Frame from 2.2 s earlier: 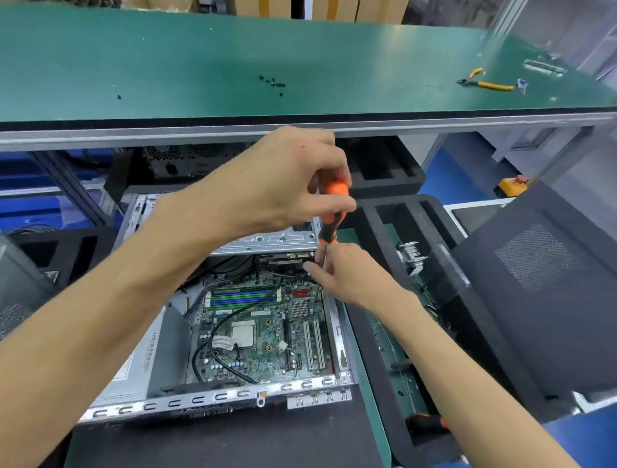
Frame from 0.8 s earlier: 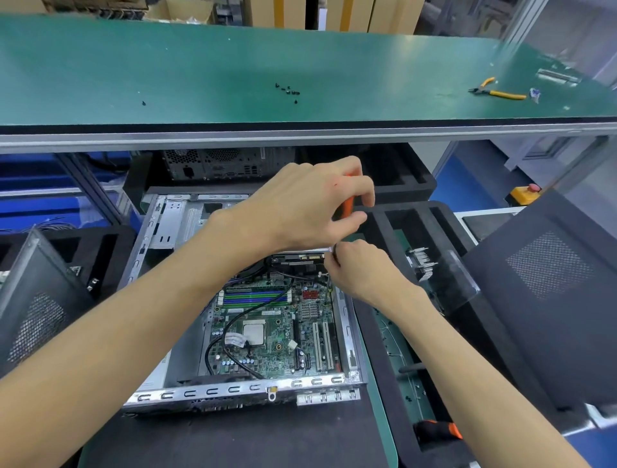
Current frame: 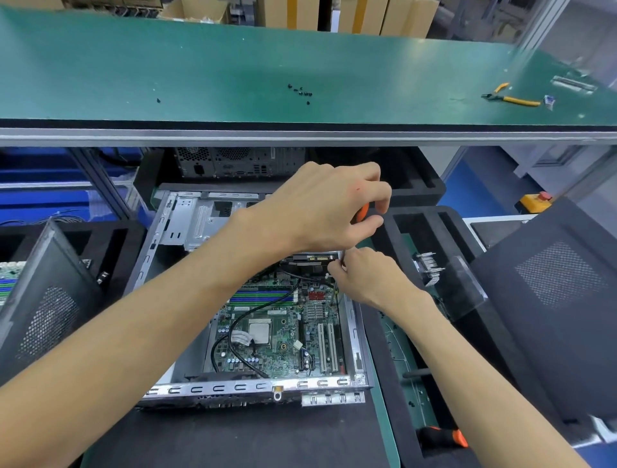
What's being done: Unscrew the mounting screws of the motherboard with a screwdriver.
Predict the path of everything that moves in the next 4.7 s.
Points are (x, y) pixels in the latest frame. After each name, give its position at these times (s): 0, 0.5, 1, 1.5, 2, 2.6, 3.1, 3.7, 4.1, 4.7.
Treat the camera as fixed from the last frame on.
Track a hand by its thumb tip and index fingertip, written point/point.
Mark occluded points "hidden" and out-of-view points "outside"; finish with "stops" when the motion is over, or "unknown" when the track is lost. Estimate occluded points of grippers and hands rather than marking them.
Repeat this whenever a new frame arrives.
long screwdriver with orange and black handle: (361, 215) (363, 213) (348, 234) (405, 182) (456, 174) (479, 197) (455, 168) (382, 217) (356, 199) (255, 227)
black cable with orange connector: (230, 344) (230, 344) (230, 344) (230, 344) (230, 344) (230, 344) (230, 344) (237, 350) (235, 350) (255, 355)
left hand: (383, 210)/(382, 205) (384, 210)/(380, 205) (348, 152)/(352, 159) (297, 269)/(306, 291) (315, 249)/(305, 258) (395, 274)/(379, 283) (315, 255)/(324, 267) (292, 346)/(282, 351) (243, 335)/(243, 329) (206, 286)/(208, 296)
right hand: (332, 258)/(353, 271) (335, 255)/(354, 277) (333, 255)/(338, 273) (359, 217)/(350, 242) (425, 203)/(428, 228) (457, 227)/(465, 264) (403, 200)/(393, 231) (345, 248)/(338, 276) (311, 225)/(301, 249) (222, 263)/(225, 292)

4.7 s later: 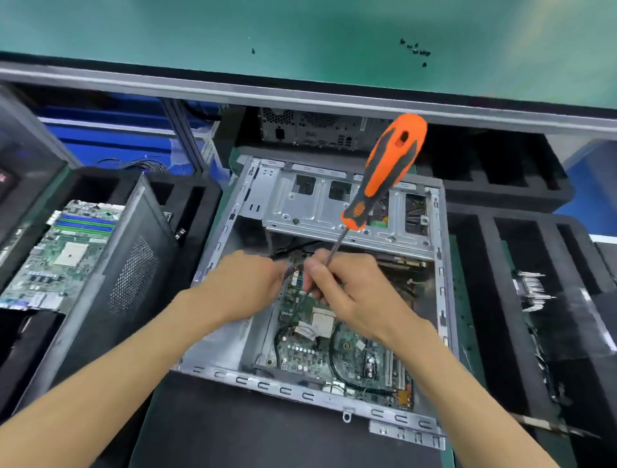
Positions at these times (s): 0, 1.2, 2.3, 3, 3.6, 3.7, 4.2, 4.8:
long screwdriver with orange and black handle: (353, 220) (275, 283) (247, 305) (243, 327) (252, 311) (252, 310) (239, 307) (294, 264)
left hand: (280, 269)/(280, 279) (246, 204)/(282, 197) (260, 309)/(270, 271) (262, 335)/(267, 283) (259, 304)/(284, 281) (257, 300)/(287, 276) (281, 293)/(268, 239) (212, 154)/(257, 197)
right hand: (310, 257)/(306, 288) (263, 315)/(273, 327) (240, 322)/(271, 329) (243, 325)/(272, 345) (241, 322)/(284, 339) (245, 317)/(283, 344) (243, 324)/(276, 348) (260, 300)/(276, 330)

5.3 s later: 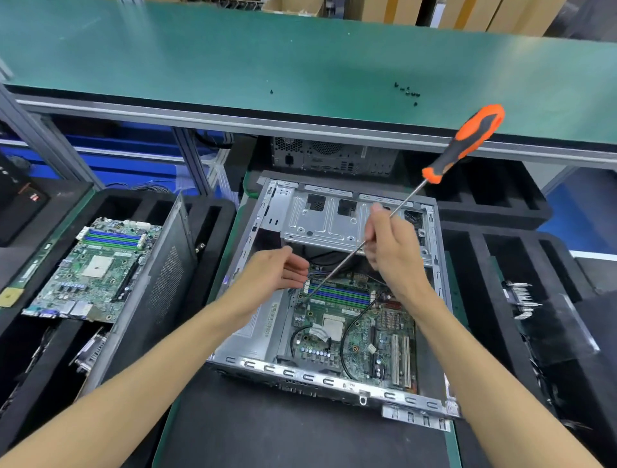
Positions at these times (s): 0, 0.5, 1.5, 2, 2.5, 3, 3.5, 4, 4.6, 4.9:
long screwdriver with orange and black handle: (432, 175) (529, 159) (605, 273) (532, 219) (550, 303) (589, 348) (489, 371) (491, 370) (493, 373) (484, 372)
black cable with orange connector: (341, 353) (341, 353) (341, 353) (341, 353) (356, 324) (345, 314) (331, 353) stops
left hand: (288, 248)/(307, 270) (357, 269)/(362, 300) (509, 296)/(511, 315) (370, 276)/(372, 291) (396, 388)/(382, 363) (375, 362)/(375, 351) (362, 347)/(367, 342) (367, 352)/(369, 341) stops
right hand: (374, 207)/(368, 239) (463, 182)/(454, 220) (566, 290)/(562, 337) (453, 236)/(443, 274) (473, 295)/(468, 321) (504, 317)/(482, 355) (434, 345)/(428, 377) (438, 345)/(433, 375) (438, 345)/(432, 376) (428, 343)/(429, 375)

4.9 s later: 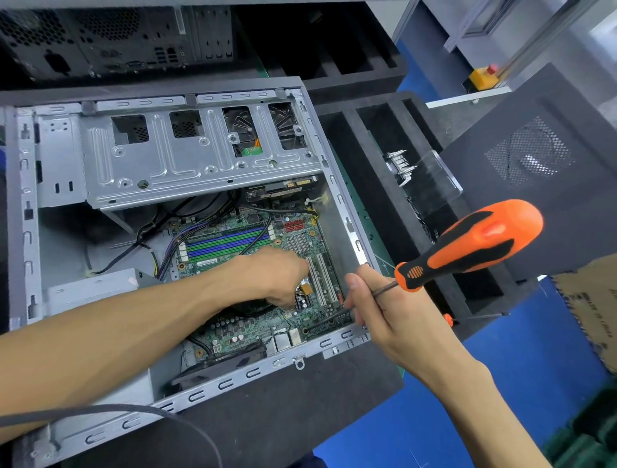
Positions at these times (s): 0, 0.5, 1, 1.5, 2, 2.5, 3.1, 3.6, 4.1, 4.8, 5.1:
long screwdriver with orange and black handle: (408, 277) (403, 290) (396, 287) (365, 281) (365, 315) (364, 308) (376, 291) (358, 306) (357, 309) (370, 295) (354, 303)
black cable with orange connector: (249, 312) (250, 311) (249, 311) (233, 314) stops
left hand: (288, 293)/(286, 280) (289, 298)/(284, 283) (288, 295)/(285, 282) (412, 205)/(451, 195) (571, 338)/(406, 256) (522, 327)/(401, 225) (482, 303)/(484, 292) (526, 255)/(444, 240) (529, 263)/(380, 227) (481, 308)/(501, 262) (499, 263)/(373, 209)
right hand: (347, 274)/(355, 301) (348, 296)/(346, 302) (345, 295)/(345, 302) (323, 299)/(328, 305) (311, 303)/(345, 316) (317, 299)/(353, 316) (329, 293)/(351, 293) (316, 302)/(371, 323) (312, 303)/(366, 327) (326, 297)/(361, 313) (314, 304)/(358, 333)

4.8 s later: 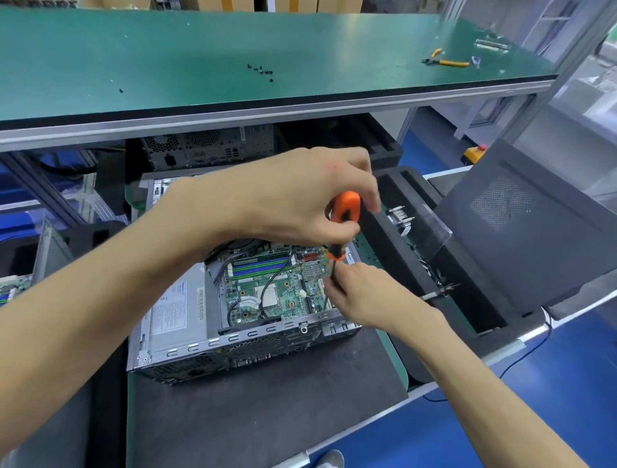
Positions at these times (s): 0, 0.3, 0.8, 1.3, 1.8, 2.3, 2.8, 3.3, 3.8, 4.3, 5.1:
long screwdriver with orange and black handle: (335, 253) (327, 258) (333, 259) (341, 258) (362, 254) (367, 255) (410, 209) (470, 197) (528, 210) (523, 216) (414, 219)
black cable with orange connector: (261, 303) (261, 303) (261, 303) (261, 303) (261, 303) (261, 303) (261, 303) (261, 303) (261, 303) (261, 303) (276, 317)
left hand: (362, 224)/(377, 210) (370, 207)/(320, 192) (378, 219)/(354, 201) (337, 119)/(314, 184) (318, 287)/(318, 301) (322, 303)/(324, 317) (322, 277)/(317, 300) (314, 246)/(301, 252) (397, 233)/(396, 230) (407, 240)/(398, 254) (311, 314)/(320, 318)
right hand: (320, 276)/(342, 286) (312, 281)/(340, 297) (317, 281)/(342, 298) (321, 287)/(317, 278) (334, 286)/(329, 283) (336, 288)/(335, 282) (362, 251)/(363, 247) (397, 219)/(399, 216) (482, 235)/(493, 236) (479, 246)/(481, 240) (373, 240)/(366, 259)

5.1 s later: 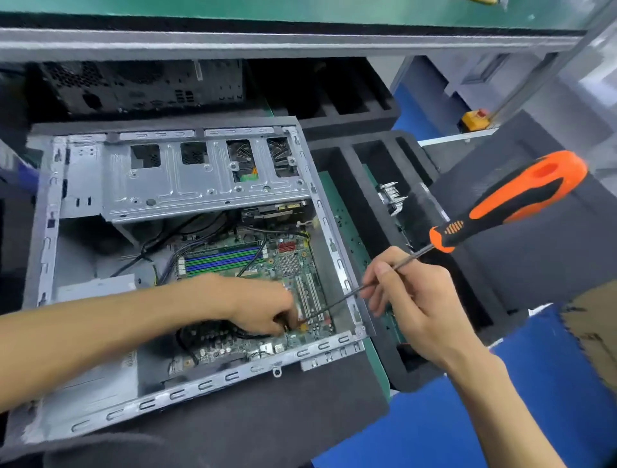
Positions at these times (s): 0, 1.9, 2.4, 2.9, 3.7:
long screwdriver with orange and black handle: (442, 239) (423, 265) (452, 238) (430, 248) (492, 273)
black cable with orange connector: (241, 334) hidden (239, 278) (238, 280) (261, 314)
right hand: (379, 261)/(367, 286) (370, 282)/(362, 306) (390, 256)/(376, 276) (379, 267)/(369, 290) (425, 265)/(402, 284)

